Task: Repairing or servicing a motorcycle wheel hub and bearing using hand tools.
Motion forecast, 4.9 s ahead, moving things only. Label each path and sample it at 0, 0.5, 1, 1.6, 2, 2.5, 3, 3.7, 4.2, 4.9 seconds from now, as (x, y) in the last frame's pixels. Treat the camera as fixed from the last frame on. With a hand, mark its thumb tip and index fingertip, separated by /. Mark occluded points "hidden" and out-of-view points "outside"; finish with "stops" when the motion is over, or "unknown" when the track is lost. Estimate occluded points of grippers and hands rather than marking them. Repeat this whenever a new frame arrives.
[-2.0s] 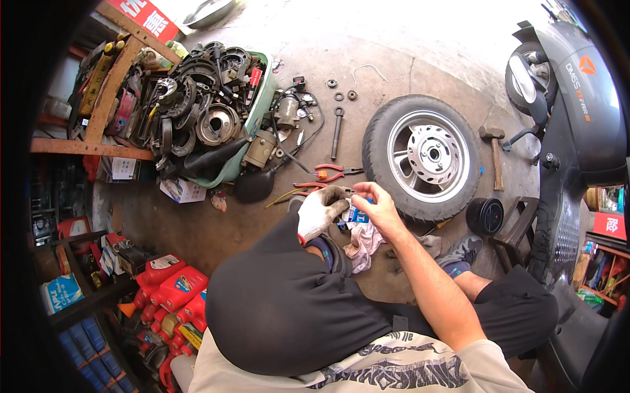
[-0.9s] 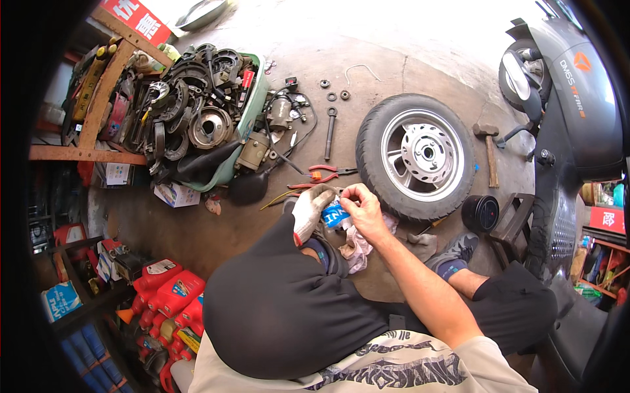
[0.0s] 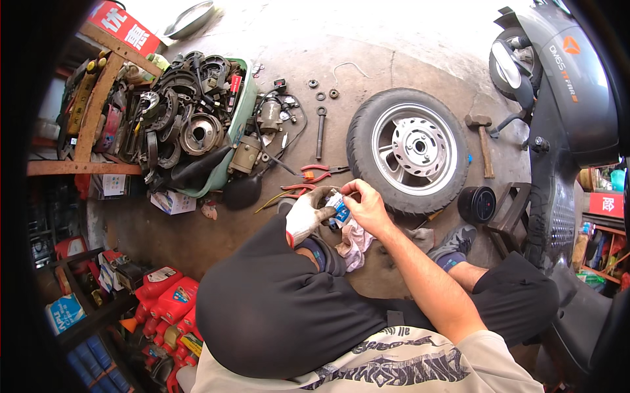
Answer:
blue plastic bearing packet: (339, 209) (340, 212) (342, 212) (311, 200) (294, 197) (295, 198) (296, 199) (302, 192) (308, 200) (320, 208)
red-sealed bearing: hidden hidden (349, 201) (427, 150) (422, 147) stops
left hand: (335, 210)/(336, 191) (335, 206)/(333, 203) (335, 207)/(334, 203) (300, 200)/(297, 190) (282, 198)/(281, 190) (283, 197)/(280, 189) (285, 199)/(282, 189) (289, 197)/(279, 176) (298, 194)/(293, 180) (308, 192)/(306, 183)
right hand: (345, 198)/(345, 190) (344, 205)/(346, 193) (346, 202)/(344, 196) (426, 149)/(429, 148) (424, 144)/(426, 142) (423, 145)/(425, 143) (419, 152)/(424, 142) (388, 207)/(387, 194) (356, 253)/(359, 246) (429, 243)/(426, 231)

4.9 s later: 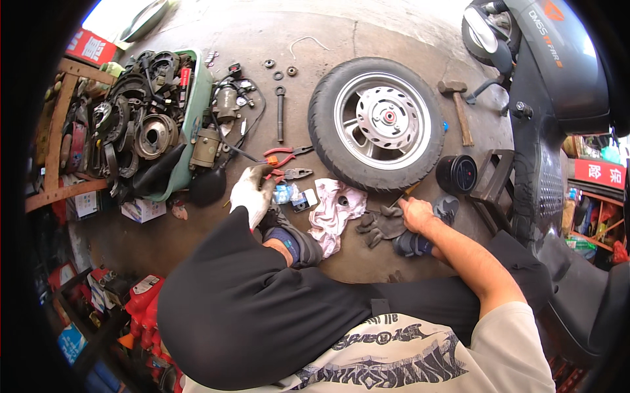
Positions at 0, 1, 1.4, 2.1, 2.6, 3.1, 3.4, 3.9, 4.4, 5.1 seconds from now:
steel punch rod: (281, 119) (281, 119) (281, 119) (281, 119) (281, 119) (281, 119) (280, 115) (279, 146) (307, 200) (317, 221)
left hand: (269, 180)/(267, 170) (265, 186)/(269, 184) (269, 182)/(276, 176) (311, 193)/(312, 197) (331, 179)/(328, 188) (277, 128)/(270, 129) (288, 120)/(273, 119) (281, 155)/(286, 151) (300, 208)/(308, 198) (306, 223)/(310, 217)
right hand: (407, 218)/(403, 206) (278, 190)/(270, 168) (284, 193)/(279, 177) (271, 160)/(257, 166) (273, 148)/(264, 129) (316, 215)/(310, 203) (330, 243)/(328, 234) (350, 225)/(356, 223) (328, 242)/(338, 236) (325, 226)/(320, 231)

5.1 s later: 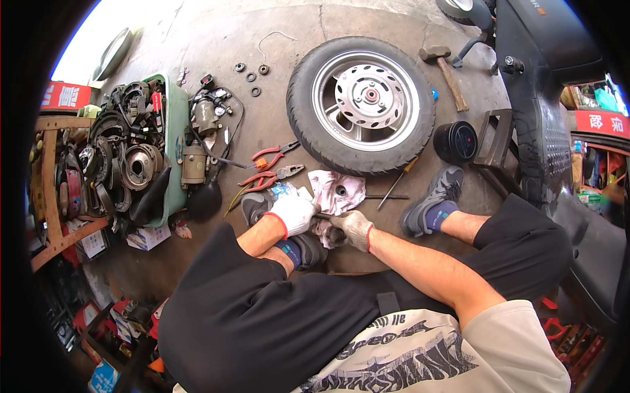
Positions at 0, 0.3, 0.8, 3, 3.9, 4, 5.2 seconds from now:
steel punch rod: (319, 215) (315, 212) (283, 185) (282, 178) (300, 138) stops
wooden-handled sledge hammer: (444, 69) (444, 69) (444, 69) (441, 73) (420, 92) (416, 95) (408, 96)
left hand: (308, 219)/(311, 212) (307, 215)/(306, 208) (288, 176)/(297, 177) (289, 184)/(284, 180) (311, 143)/(310, 138) stops
right hand: (328, 219)/(324, 224) (329, 227)/(331, 231) (332, 237)/(340, 238) (445, 93)/(453, 86) (410, 111)/(410, 109) (407, 115)/(407, 113) (396, 122)/(399, 120)

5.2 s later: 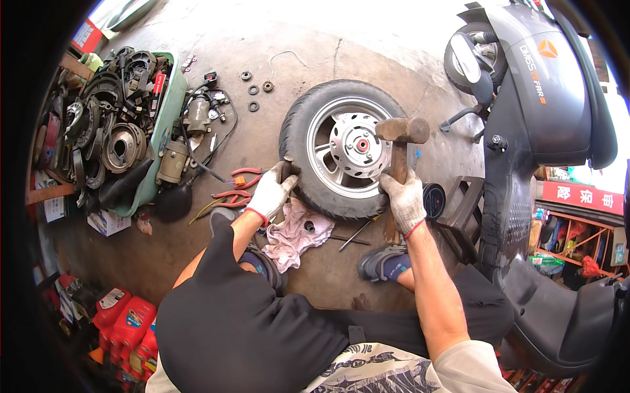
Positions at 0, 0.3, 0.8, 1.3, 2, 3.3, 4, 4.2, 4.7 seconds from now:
steel punch rod: (286, 169) (289, 170) (256, 83) (368, 66) (300, 136) (317, 127) (378, 125) (374, 128) (374, 133)
wooden-handled sledge hammer: (400, 155) (381, 162) (398, 154) (389, 159) (392, 153) (404, 153) (460, 188) (450, 192) (444, 189)
left hand: (295, 177)/(295, 170) (295, 178)/(297, 171) (268, 93)/(271, 85) (368, 82)/(356, 66) (305, 144)/(299, 140) (322, 135)/(311, 131) (384, 136)/(384, 123) (378, 139)/(381, 127) (378, 143)/(382, 131)
right hand: (383, 177)/(385, 175) (369, 184)/(371, 184) (383, 177)/(386, 176) (377, 181)/(378, 179) (377, 178)/(378, 176) (387, 176)/(387, 175) (439, 211)/(439, 209) (432, 216)/(432, 214) (425, 215)/(426, 212)

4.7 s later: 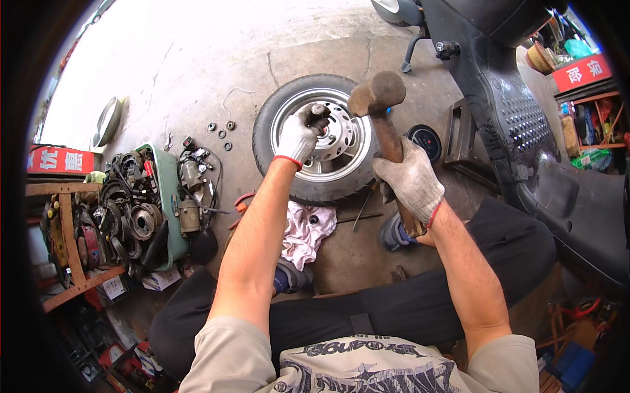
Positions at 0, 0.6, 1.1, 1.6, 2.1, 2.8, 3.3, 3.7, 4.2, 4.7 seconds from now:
wooden-handled sledge hammer: (384, 128) (346, 106) (372, 110) (377, 113) (358, 86) (375, 117) (370, 113) (354, 109) (379, 110) (378, 113)
right hand: (375, 162)/(382, 159) (343, 145)/(354, 133) (363, 148)/(370, 146) (369, 152)/(376, 152) (350, 130)/(362, 128) (363, 149)/(369, 147) (360, 148)/(370, 148) (347, 143)/(354, 134) (367, 142)/(371, 146) (366, 144)/(371, 144)

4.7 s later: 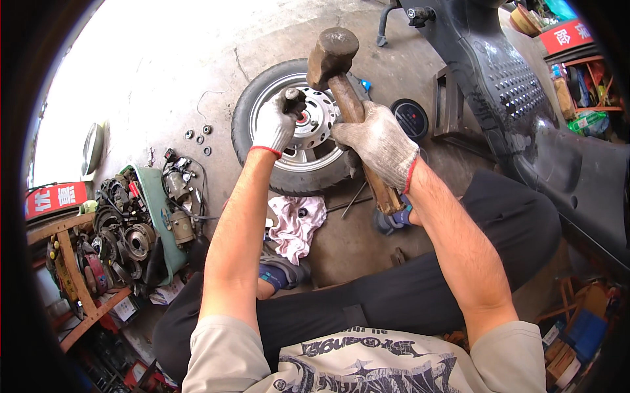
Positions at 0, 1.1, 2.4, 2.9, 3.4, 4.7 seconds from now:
steel punch rod: (292, 100) (297, 100) (296, 101) (297, 103) (309, 97) (296, 102)
wooden-handled sledge hammer: (345, 95) (349, 92) (343, 73) (336, 87) (348, 86) (328, 77)
left hand: (298, 105)/(300, 97) (302, 105)/(304, 94) (299, 110)/(301, 94) (300, 107)/(300, 97) (308, 110)/(314, 93) (299, 111)/(298, 98)
right hand: (336, 131)/(344, 129) (339, 123)/(346, 126) (336, 114)/(348, 114) (327, 124)/(334, 119) (337, 122)/(345, 122) (325, 115)/(336, 112)

